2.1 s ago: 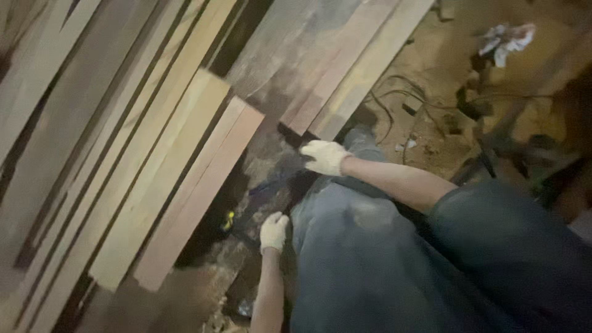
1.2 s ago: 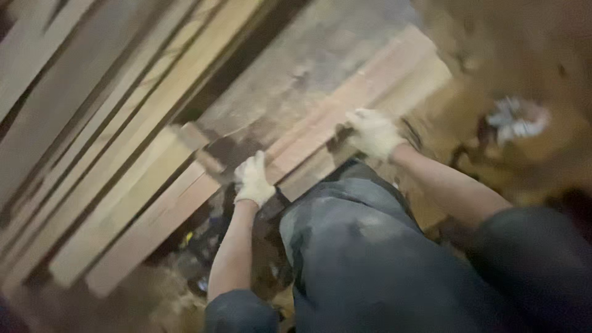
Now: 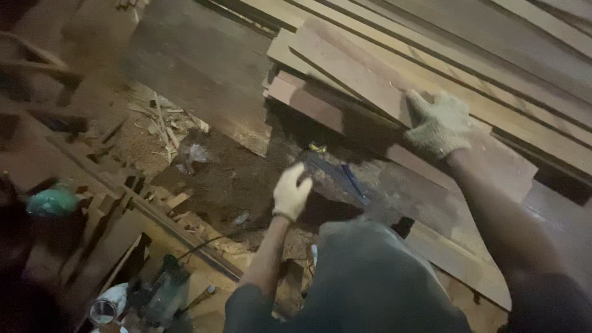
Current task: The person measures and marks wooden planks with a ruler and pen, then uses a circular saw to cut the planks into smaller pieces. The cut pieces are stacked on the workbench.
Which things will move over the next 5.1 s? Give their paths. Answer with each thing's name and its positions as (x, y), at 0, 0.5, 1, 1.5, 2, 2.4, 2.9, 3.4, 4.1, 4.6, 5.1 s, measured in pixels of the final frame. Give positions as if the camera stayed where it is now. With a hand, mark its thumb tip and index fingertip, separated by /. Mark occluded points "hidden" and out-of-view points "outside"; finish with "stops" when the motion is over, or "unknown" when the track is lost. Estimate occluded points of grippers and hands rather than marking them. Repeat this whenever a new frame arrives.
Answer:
pair of reddish wooden planks: (407, 106) (375, 109) (484, 255) stops
left hand: (307, 181)/(299, 165) (285, 236)/(277, 224) (308, 204)/(305, 191) (350, 244)/(347, 228) (367, 264)/(364, 244) (427, 269)/(431, 251) (456, 305)/(448, 289) outside outside outside outside
right hand: (406, 136)/(407, 94) (358, 136)/(372, 100) (367, 241)/(364, 231) (392, 302)/(385, 301) (409, 305)/(404, 299) (396, 327)/(391, 322) outside outside outside outside outside

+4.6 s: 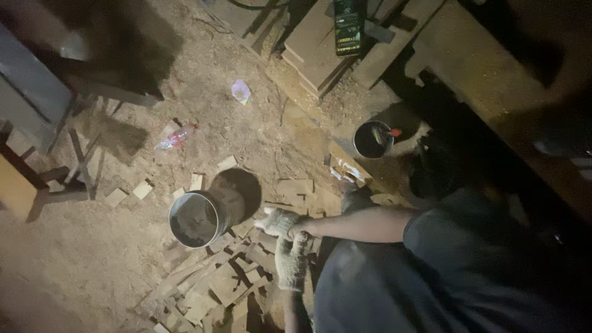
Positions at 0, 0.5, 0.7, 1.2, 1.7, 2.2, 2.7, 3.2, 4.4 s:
pale wooden plank: outside outside outside outside outside (310, 329) (295, 330) outside outside
red circular saw: (430, 168) (430, 168) (430, 168) (430, 168) (430, 168) (430, 168) (413, 130) (422, 111) (349, 305)
left hand: (300, 233)/(299, 229) (322, 237)/(317, 230) (319, 241)/(314, 231) outside outside outside outside outside outside
right hand: (279, 252)/(276, 238) (262, 216)/(263, 222) (262, 202)/(256, 222) (311, 221)/(307, 221) (360, 222)/(363, 211) (401, 259)/(405, 255) (401, 169)/(404, 162) (411, 149)/(418, 135) (367, 322)/(364, 312)

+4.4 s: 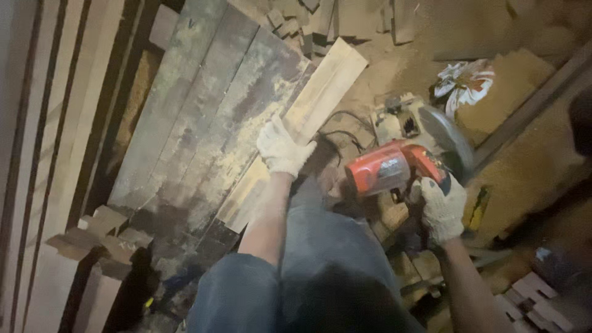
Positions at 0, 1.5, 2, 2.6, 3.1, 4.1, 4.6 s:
pale wooden plank: (291, 134) (279, 147) (278, 146) (277, 147) (277, 144) (283, 140) (293, 125)
red circular saw: (413, 153) (338, 109) (333, 99) (334, 94) (334, 87) (357, 104) (403, 62)
right hand: (428, 178)/(425, 171) (340, 127)/(340, 126) (337, 120)/(340, 122) (338, 113)/(342, 117) (339, 109)/(349, 103) (366, 132)/(372, 128) (428, 97)/(425, 75)

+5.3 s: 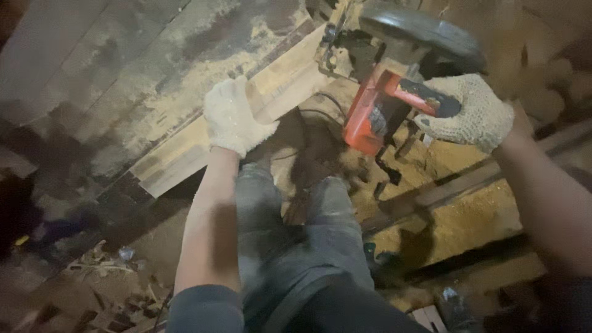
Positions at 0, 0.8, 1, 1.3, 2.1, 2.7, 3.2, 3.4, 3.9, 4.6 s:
pale wooden plank: (245, 111) (240, 112) (239, 114) (239, 110) (238, 99) (48, 136) (228, 91) (228, 77) (228, 77) (260, 83)
red circular saw: (398, 76) (382, 66) (368, 61) (373, 54) (485, 125) (472, 122) (430, 122) (435, 124) (402, 142) (381, 137)
left hand: (274, 121)/(245, 82) (275, 120)/(248, 81) (275, 123)/(247, 83) (275, 118)/(242, 73) (266, 101)/(233, 51) (59, 120)/(53, 117) (187, 108)/(204, 103) (217, 104)/(217, 103) (234, 108)/(202, 68) (275, 112)/(237, 55)
right hand: (420, 126)/(423, 100) (404, 117)/(410, 94) (385, 111)/(389, 85) (378, 104)/(397, 67) (485, 173)/(481, 168) (480, 156)/(473, 156) (443, 159)/(435, 157) (445, 158)/(439, 152) (413, 177)/(415, 166) (376, 173)/(386, 158)

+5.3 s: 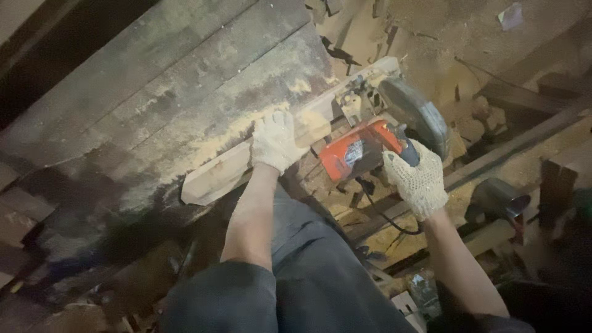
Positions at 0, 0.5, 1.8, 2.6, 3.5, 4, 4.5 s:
pale wooden plank: (291, 130) (291, 126) (289, 122) (278, 118) (295, 106) stops
red circular saw: (387, 131) (384, 126) (366, 120) (388, 136) (356, 168) (353, 139) (355, 132)
left hand: (307, 148)/(286, 116) (302, 147)/(288, 114) (301, 142)/(280, 107) (301, 138)/(277, 101) (294, 139)/(283, 97) (285, 148)/(286, 112) (290, 146)/(287, 107)
right hand: (387, 155)/(388, 154) (388, 150)/(387, 149) (369, 158)/(371, 148) (384, 170)/(388, 161) (346, 194)/(352, 192) (339, 162)/(344, 163) (340, 157)/(343, 157)

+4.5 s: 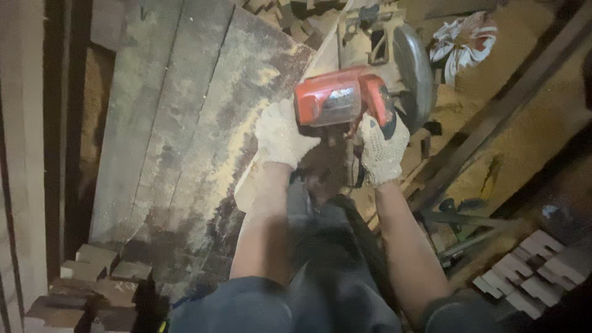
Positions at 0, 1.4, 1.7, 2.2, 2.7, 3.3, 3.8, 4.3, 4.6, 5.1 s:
pale wooden plank: (294, 104) (287, 117) (301, 108) (296, 106) (297, 111) (295, 115) (298, 116) (302, 118) (304, 116) (307, 106)
red circular saw: (365, 83) (372, 68) (398, 75) (428, 45) (427, 36) (415, 38) (410, 37) (405, 42) (398, 46) (461, 39)
left hand: (317, 139)/(290, 108) (315, 132)/(293, 108) (325, 128)/(290, 99) (327, 113)/(296, 96) (327, 114)/(294, 96) (329, 115)/(302, 98) (333, 114)/(308, 99) (337, 116)/(317, 103) (338, 117)/(314, 97) (339, 111)/(308, 94)
right hand: (367, 118)/(370, 116) (380, 104)/(383, 89) (406, 115)/(410, 102) (453, 89)/(441, 61) (460, 71)/(447, 41) (456, 71)/(448, 49) (450, 72)/(437, 47) (441, 76)/(431, 51) (425, 81)/(414, 54) (470, 88)/(475, 71)

